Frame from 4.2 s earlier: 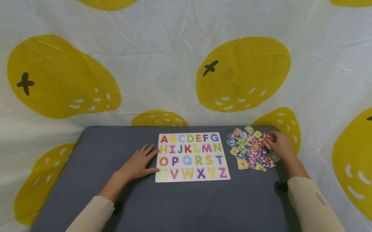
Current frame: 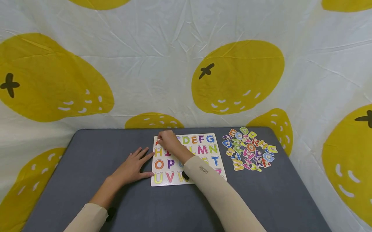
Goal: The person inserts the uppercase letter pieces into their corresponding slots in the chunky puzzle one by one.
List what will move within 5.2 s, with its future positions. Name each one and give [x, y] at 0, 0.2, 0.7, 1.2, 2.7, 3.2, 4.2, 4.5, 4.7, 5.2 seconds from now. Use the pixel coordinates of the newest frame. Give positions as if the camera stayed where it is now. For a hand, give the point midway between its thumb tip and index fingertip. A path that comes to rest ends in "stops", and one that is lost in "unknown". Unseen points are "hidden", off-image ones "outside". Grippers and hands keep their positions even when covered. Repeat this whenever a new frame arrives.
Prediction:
yellow letter B piece: [252, 135] [252, 135] [252, 135] [252, 135] [252, 135] [252, 135] [251, 135] [253, 132] [250, 132] [227, 135]
right hand: [161, 141] [162, 141] [173, 134] [202, 134] [266, 147] [271, 148] [256, 134] [258, 132] [255, 132] [232, 137]

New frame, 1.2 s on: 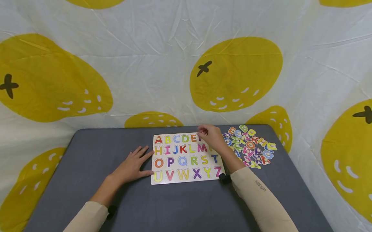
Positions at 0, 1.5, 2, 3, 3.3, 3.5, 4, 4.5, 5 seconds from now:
yellow letter B piece: [251, 132] [251, 132] [251, 132] [250, 132] [252, 130] [249, 130] [226, 133] [194, 137] [170, 139]
right hand: [201, 133] [265, 144] [271, 145] [255, 132] [257, 129] [255, 130] [232, 135] [199, 140] [175, 141]

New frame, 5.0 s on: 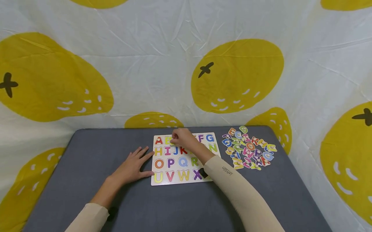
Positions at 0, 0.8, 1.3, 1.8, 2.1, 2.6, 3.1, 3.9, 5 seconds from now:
light blue letter C piece: [238, 135] [238, 135] [238, 135] [238, 135] [238, 135] [238, 134] [235, 133] [186, 137] [177, 139]
right hand: [175, 142] [170, 140] [179, 133] [211, 131] [233, 132] [242, 134] [239, 133] [190, 137] [185, 137]

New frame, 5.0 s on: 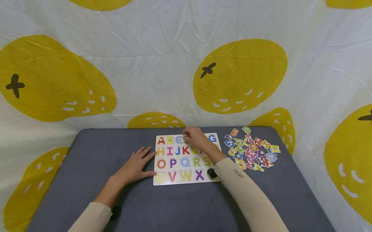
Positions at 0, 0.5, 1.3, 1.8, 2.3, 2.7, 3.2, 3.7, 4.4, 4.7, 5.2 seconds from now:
green letter D piece: [246, 130] [246, 130] [246, 130] [246, 130] [231, 133] [209, 136] [188, 138] stops
right hand: [187, 137] [221, 132] [251, 130] [252, 130] [236, 133] [213, 137] [194, 139] [191, 140] [216, 133] [232, 131] [240, 133]

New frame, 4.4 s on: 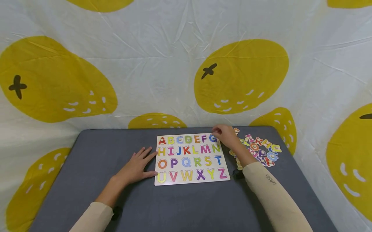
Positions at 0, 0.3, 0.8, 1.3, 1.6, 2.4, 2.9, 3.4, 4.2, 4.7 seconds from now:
orange letter E piece: [237, 131] [236, 131] [236, 132] [236, 132] [233, 133] [209, 137] [198, 139] stops
right hand: [216, 133] [233, 131] [241, 133] [241, 132] [238, 133] [211, 138] [200, 139] [200, 139] [223, 138] [242, 139]

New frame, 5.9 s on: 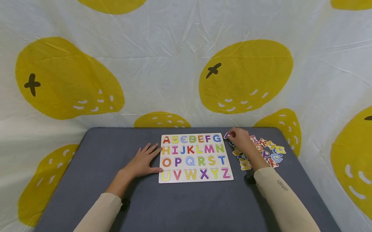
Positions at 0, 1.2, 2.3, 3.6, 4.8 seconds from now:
purple letter F piece: [227, 135] [208, 138] stops
blue letter G piece: [234, 143] [234, 143] [233, 143] [223, 139] [217, 137]
right hand: [232, 136] [211, 138] [238, 140] [229, 139] [219, 137]

